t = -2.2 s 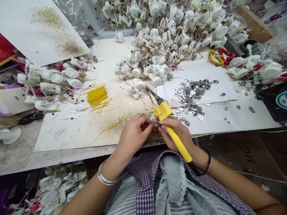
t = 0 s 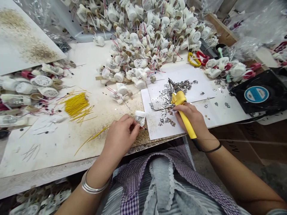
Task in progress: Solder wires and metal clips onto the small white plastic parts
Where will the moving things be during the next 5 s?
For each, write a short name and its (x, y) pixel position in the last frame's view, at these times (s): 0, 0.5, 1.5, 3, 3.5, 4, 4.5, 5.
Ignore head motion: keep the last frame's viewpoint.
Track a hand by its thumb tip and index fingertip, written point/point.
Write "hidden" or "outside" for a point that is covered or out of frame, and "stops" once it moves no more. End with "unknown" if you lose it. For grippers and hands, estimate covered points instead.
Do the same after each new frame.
yellow soldering iron: (183, 112) (168, 125) (200, 151) (180, 127) (173, 124) (173, 120) (173, 120) (172, 124)
small white plastic part with wires: (140, 118) (139, 119) (137, 117) (112, 151) hidden hidden hidden hidden
small white plastic part with wires: (118, 97) (118, 97) (118, 97) (118, 97) (118, 97) (118, 97) (116, 99) (119, 114)
left hand: (139, 124)/(137, 130) (135, 134)/(131, 131) (150, 130)/(147, 132) (99, 149)/(99, 153) unknown
right hand: (178, 114)/(173, 109) (157, 127)/(154, 122) (188, 149)/(187, 140) (169, 129)/(169, 124) (165, 126)/(162, 122) (166, 121)/(162, 117) (165, 120)/(163, 116) (163, 127)/(161, 120)

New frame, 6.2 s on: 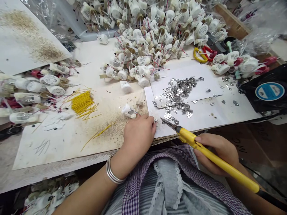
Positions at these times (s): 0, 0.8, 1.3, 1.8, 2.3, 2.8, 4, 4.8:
yellow soldering iron: (210, 154) (160, 118) (151, 136) (192, 155) (191, 153) (195, 152) (161, 113) (158, 124)
small white plastic part with wires: (129, 112) (147, 116) (137, 126) (145, 126) (146, 126) (145, 126) (148, 118) (143, 121)
left hand: (153, 123)/(150, 127) (142, 108)/(143, 104) (133, 131)/(134, 133) (138, 132)/(138, 136) (138, 132)/(138, 136) (138, 132)/(138, 136) (108, 133)/(109, 131) (138, 130)/(140, 131)
right hand: (196, 150)/(195, 140) (148, 122)/(148, 112) (147, 141)/(140, 139) (181, 153)/(181, 146) (183, 153)/(176, 150) (186, 151)/(181, 145) (150, 119)/(149, 109) (148, 127)/(143, 122)

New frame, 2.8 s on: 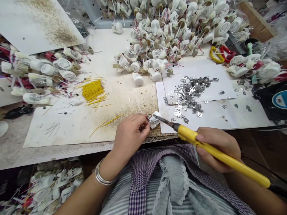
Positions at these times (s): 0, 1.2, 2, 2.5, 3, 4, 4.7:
yellow soldering iron: (210, 149) (173, 108) (171, 118) (172, 121) hidden hidden (199, 103)
small white plastic part with wires: (154, 120) (158, 112) (152, 114) (152, 115) (150, 114) (150, 113) (151, 110)
left hand: (147, 125)/(147, 128) (118, 122)/(118, 121) (147, 123)/(149, 124) (150, 123)/(149, 121) (146, 120)/(146, 123) (146, 120)/(145, 123) (144, 121)/(142, 118)
right hand: (197, 147)/(196, 140) (161, 113)/(162, 103) (159, 121)/(157, 114) (163, 125)/(160, 117) unknown

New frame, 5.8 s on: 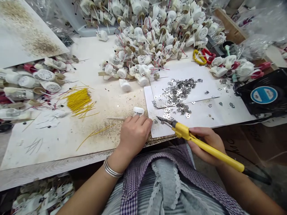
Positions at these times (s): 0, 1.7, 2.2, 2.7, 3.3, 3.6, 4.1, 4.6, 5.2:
yellow soldering iron: (200, 144) (181, 121) (177, 121) (173, 119) (172, 121) (174, 120) (166, 121) (201, 132) (202, 131)
small white plastic part with wires: (139, 112) (102, 153) hidden hidden hidden hidden hidden hidden hidden
small white plastic part with wires: (125, 85) (125, 85) (125, 85) (125, 85) (124, 90) (121, 115) (123, 118) (120, 129) (116, 128)
left hand: (152, 122)/(149, 124) (93, 155)/(95, 158) outside (30, 150)/(31, 150) (125, 97)/(126, 90) (116, 118)/(124, 116) (145, 138)/(144, 137) (128, 140)/(127, 127) (104, 159)/(108, 156)
right hand: (189, 141)/(191, 132) (171, 124)/(171, 119) (166, 122)/(167, 117) (166, 120)/(164, 116) (165, 121)/(161, 116) (168, 119)/(164, 115) (158, 124)/(155, 118) (186, 128)/(186, 123) (189, 130)/(188, 126)

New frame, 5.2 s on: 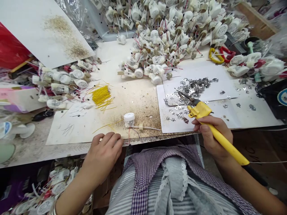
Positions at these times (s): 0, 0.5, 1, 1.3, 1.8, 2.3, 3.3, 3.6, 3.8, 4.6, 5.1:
yellow soldering iron: (213, 128) (223, 137) (220, 149) (216, 149) (226, 150) (187, 121) (194, 142) (196, 159) (195, 166) (163, 119) (170, 106)
small white plastic part with wires: (130, 120) (128, 122) (140, 110) (140, 109) (140, 110) (144, 113) (153, 121) (153, 121) (153, 121) (153, 120) (157, 111)
left hand: (120, 145)/(123, 143) (155, 124)/(155, 126) (167, 120)/(164, 123) (167, 119)/(164, 123) (166, 119)/(163, 122) (158, 102)/(156, 100) (147, 127)/(148, 128) (147, 126)/(147, 129) (147, 126)/(147, 129) (147, 126)/(147, 126) (119, 122)/(120, 124)
right hand: (199, 126)/(198, 123) (208, 132)/(205, 129) (206, 147)/(211, 140) (203, 147)/(204, 136) (210, 146)/(213, 135) (174, 121)/(173, 114) (180, 141)/(176, 140) (184, 155)/(180, 148) (181, 157)/(175, 152) (154, 124)/(152, 114) (160, 111)/(160, 101)

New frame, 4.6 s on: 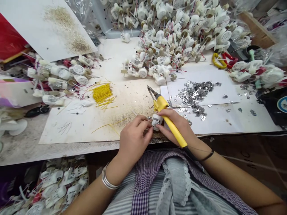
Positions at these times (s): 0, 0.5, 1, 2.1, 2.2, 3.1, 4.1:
yellow soldering iron: (169, 121) (175, 107) (171, 110) (183, 126) (180, 126) (203, 150) (223, 135)
small white plastic part with wires: (157, 121) (160, 112) (157, 113) stops
left hand: (151, 127)/(151, 127) (122, 121)/(122, 123) (152, 122)/(154, 122) (155, 123)/(153, 126) (155, 123)/(154, 126) (151, 119)/(148, 122) (150, 119)/(148, 123)
right hand: (159, 125)/(157, 115) (165, 112)/(166, 101) (160, 114)/(160, 103) (170, 127)/(173, 119) (169, 129)/(170, 120) (190, 149)/(194, 142) (215, 133)/(219, 122)

